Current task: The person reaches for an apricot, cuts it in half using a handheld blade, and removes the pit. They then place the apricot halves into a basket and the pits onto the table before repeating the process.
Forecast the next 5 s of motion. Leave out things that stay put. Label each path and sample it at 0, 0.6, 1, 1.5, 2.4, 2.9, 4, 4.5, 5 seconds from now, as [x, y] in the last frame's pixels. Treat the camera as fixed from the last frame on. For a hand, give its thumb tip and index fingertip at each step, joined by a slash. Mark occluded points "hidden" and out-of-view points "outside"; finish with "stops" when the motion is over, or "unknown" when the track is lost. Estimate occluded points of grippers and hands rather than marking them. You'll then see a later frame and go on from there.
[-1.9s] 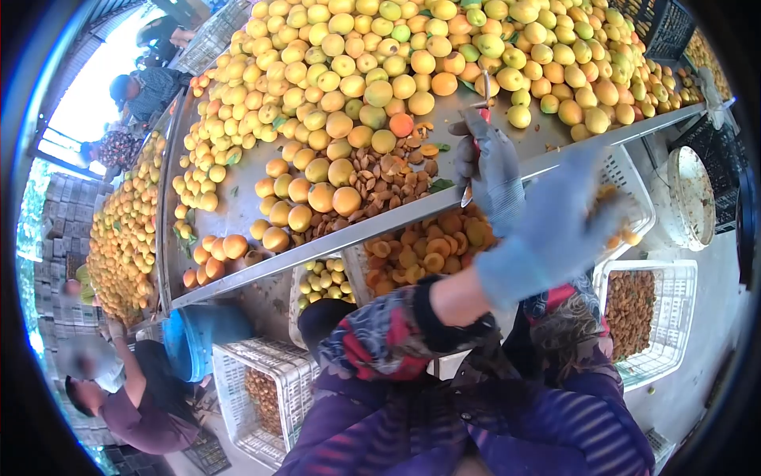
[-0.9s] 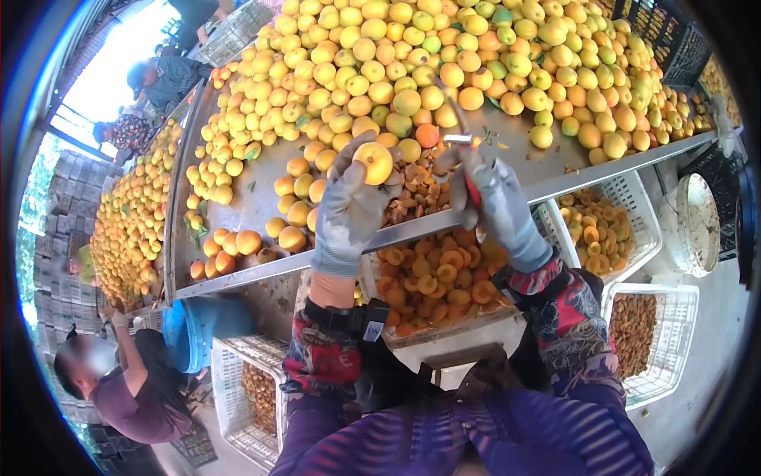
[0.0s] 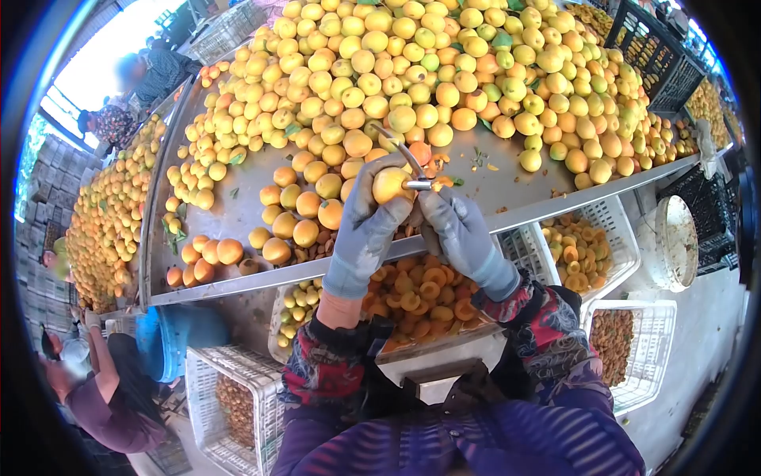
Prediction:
red-handled curved pitting knife: [426, 187] [422, 164] [430, 147] [408, 176] [408, 183] [409, 188] [411, 201] [437, 163] [433, 175]
yellow-orange apricot: [392, 187] [400, 161] [388, 142] [373, 140] [372, 153] [371, 158] [373, 174] [416, 180] [414, 196]
left hand: [408, 201]/[403, 162] [413, 175]/[408, 154] [388, 157]/[395, 131] [385, 159]/[383, 131] [388, 173]/[373, 137] [387, 173]/[379, 144] [389, 186]/[373, 152] [422, 194]/[408, 147] [402, 189]/[401, 166]
right hand: [427, 200]/[414, 209] [430, 169]/[415, 192] [448, 145]/[429, 176] [416, 184]/[401, 188] [406, 194]/[400, 185] [410, 200]/[403, 201] [406, 214]/[403, 198] [432, 177]/[422, 173] [418, 190]/[411, 179]

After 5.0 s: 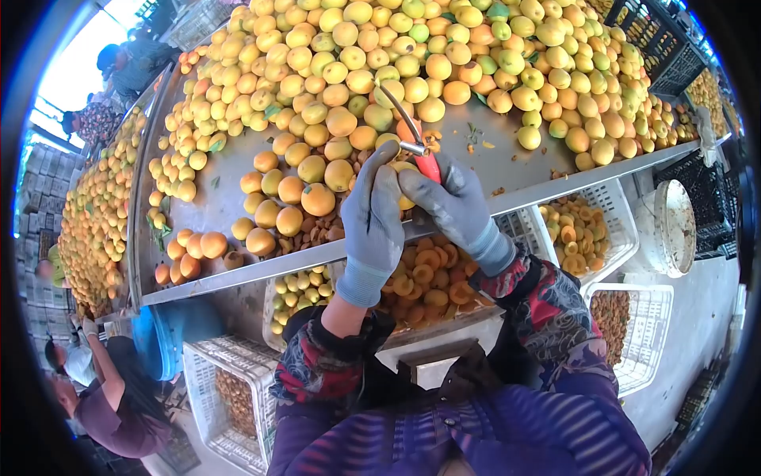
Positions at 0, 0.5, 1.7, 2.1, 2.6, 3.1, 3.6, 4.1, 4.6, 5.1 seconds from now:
red-handled curved pitting knife: [424, 157] [461, 143] [462, 151] [449, 155] [449, 157] [448, 162] [440, 188] [490, 147] [499, 144] [436, 179]
yellow-orange apricot: [403, 184] [437, 171] [425, 177] [426, 190] [421, 188] [424, 193] [432, 234] hidden hidden hidden
reddish-orange apricot: [407, 129] [407, 129] [407, 129] [407, 129] [407, 129] [407, 129] [407, 129] [409, 130] [402, 129] [383, 163]
left hand: [390, 174]/[389, 148] [417, 204]/[418, 177] [435, 190]/[407, 151] [443, 210]/[421, 158] [440, 200]/[429, 157] [435, 190]/[425, 162] [392, 169]/[397, 168] [417, 141]/[411, 116] [405, 127]/[409, 111] [370, 179]/[383, 133]
right hand: [408, 175]/[400, 162] [461, 148]/[440, 181] [447, 161]/[438, 181] [441, 166]/[430, 184] [437, 169]/[427, 184] [434, 165]/[439, 184] [435, 196]/[428, 207] [480, 157]/[470, 176] [498, 154]/[481, 168] [446, 188]/[432, 211]

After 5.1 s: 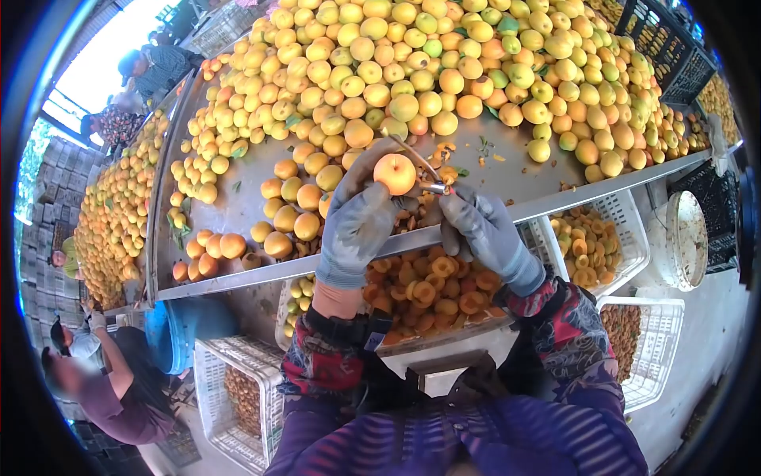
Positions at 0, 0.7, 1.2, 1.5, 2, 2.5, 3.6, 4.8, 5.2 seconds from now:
red-handled curved pitting knife: [442, 189] [436, 196] [430, 202] [432, 199] [433, 200] [432, 200] [451, 170] stops
reddish-orange apricot: [395, 174] [403, 174] [401, 178] [403, 171] [404, 173] [400, 173] [426, 184] [434, 201] [430, 207]
left hand: [380, 188]/[393, 146] [412, 200]/[396, 150] [416, 202]/[398, 153] [387, 187]/[406, 159] [394, 189]/[404, 152] [396, 190]/[399, 153] [420, 199]/[413, 161] [423, 205]/[420, 172] [422, 198]/[429, 180]
right hand: [451, 198]/[439, 220] [442, 203]/[434, 235] [430, 214]/[420, 232] [429, 208]/[418, 217] [426, 212]/[424, 224] [429, 207]/[426, 222] [440, 188]/[436, 178] [457, 179]/[439, 198] [444, 189]/[433, 193]

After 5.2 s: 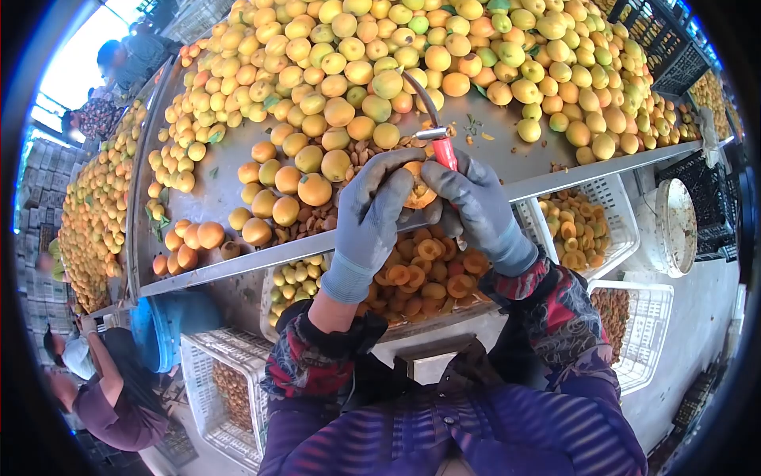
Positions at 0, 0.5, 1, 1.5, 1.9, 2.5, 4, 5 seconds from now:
red-handled curved pitting knife: [441, 145] [441, 150] [461, 137] [531, 109] [504, 109] [510, 110] [482, 122] [483, 113]
reddish-orange apricot: [417, 186] [415, 189] [409, 178] [437, 195] [436, 185] [439, 176] [422, 189] [437, 244]
left hand: [409, 176]/[417, 157] [398, 175]/[416, 163] [427, 195]/[416, 149] [452, 214]/[452, 172] [440, 205]/[435, 159] [442, 188]/[436, 147] [408, 168]/[412, 145] [433, 207]/[439, 175]
right hand: [433, 166]/[421, 171] [436, 176]/[422, 181] [454, 152]/[441, 163] [521, 105]/[483, 119] [498, 105]/[469, 123] [505, 104]/[471, 119] [464, 117]/[453, 120] [457, 127]/[463, 125]

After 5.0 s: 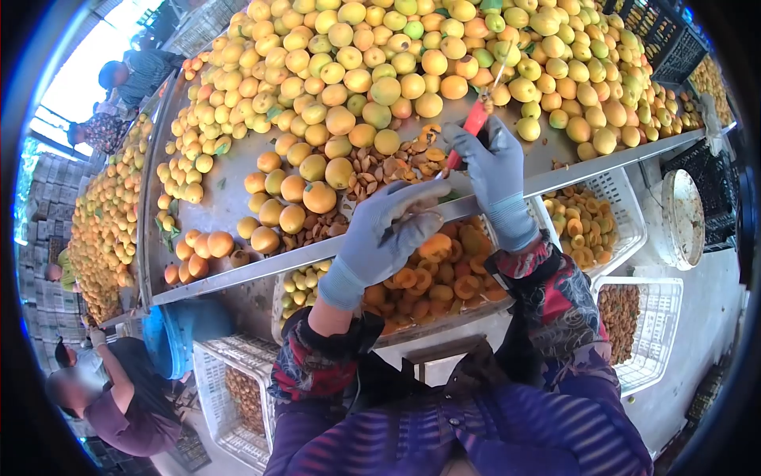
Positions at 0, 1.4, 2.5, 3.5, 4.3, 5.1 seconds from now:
red-handled curved pitting knife: [477, 115] [407, 169] [394, 189] [396, 187] [387, 185] [420, 146]
yellow apricot: [386, 142] [356, 163] [342, 170] [346, 170] [340, 166] [382, 174]
left hand: [430, 210]/[435, 179] [349, 175]/[353, 129] [344, 176]/[355, 138] [365, 178]/[357, 143] [349, 172]/[344, 139] [389, 181]/[386, 146]
right hand: [452, 131]/[458, 129] [420, 172]/[412, 201] [402, 205]/[394, 213] [402, 201]/[397, 196] [394, 202]/[404, 202] [407, 170]/[398, 157]

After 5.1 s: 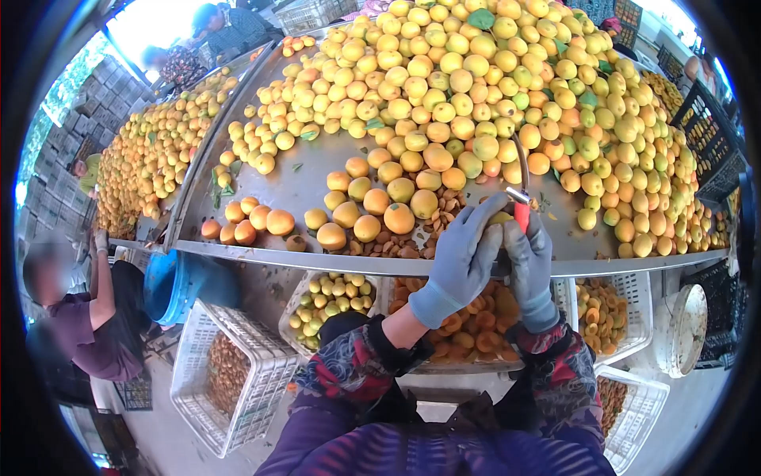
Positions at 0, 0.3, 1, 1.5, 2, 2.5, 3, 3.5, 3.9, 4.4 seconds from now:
red-handled curved pitting knife: [522, 209] [516, 220] [541, 201] [599, 213] [671, 245] [599, 199] [580, 200] [579, 206] [568, 213] [586, 200]
yellow apricot: [499, 223] [491, 228] [487, 227] [486, 227] [507, 239] [508, 246] [506, 247] [507, 255] [516, 257] [502, 248]
yellow apricot half: hidden hidden [515, 224] [577, 234] hidden hidden hidden hidden hidden hidden
left hand: [496, 230]/[502, 201] [482, 225]/[489, 208] [468, 206]/[501, 220] [475, 210]/[487, 211] [507, 250]/[523, 216] [513, 266]/[524, 233] [505, 271]/[510, 225] [507, 270]/[518, 226] [511, 270]/[531, 227] [504, 236]/[511, 227]
right hand: [508, 225]/[500, 212] [496, 228]/[493, 218] [534, 211]/[506, 217] [594, 224]/[577, 231] [657, 243]/[642, 240] [596, 190]/[559, 191] [557, 198]/[542, 200] [578, 199]/[551, 207] [569, 204]/[546, 213] [577, 196]/[553, 204]

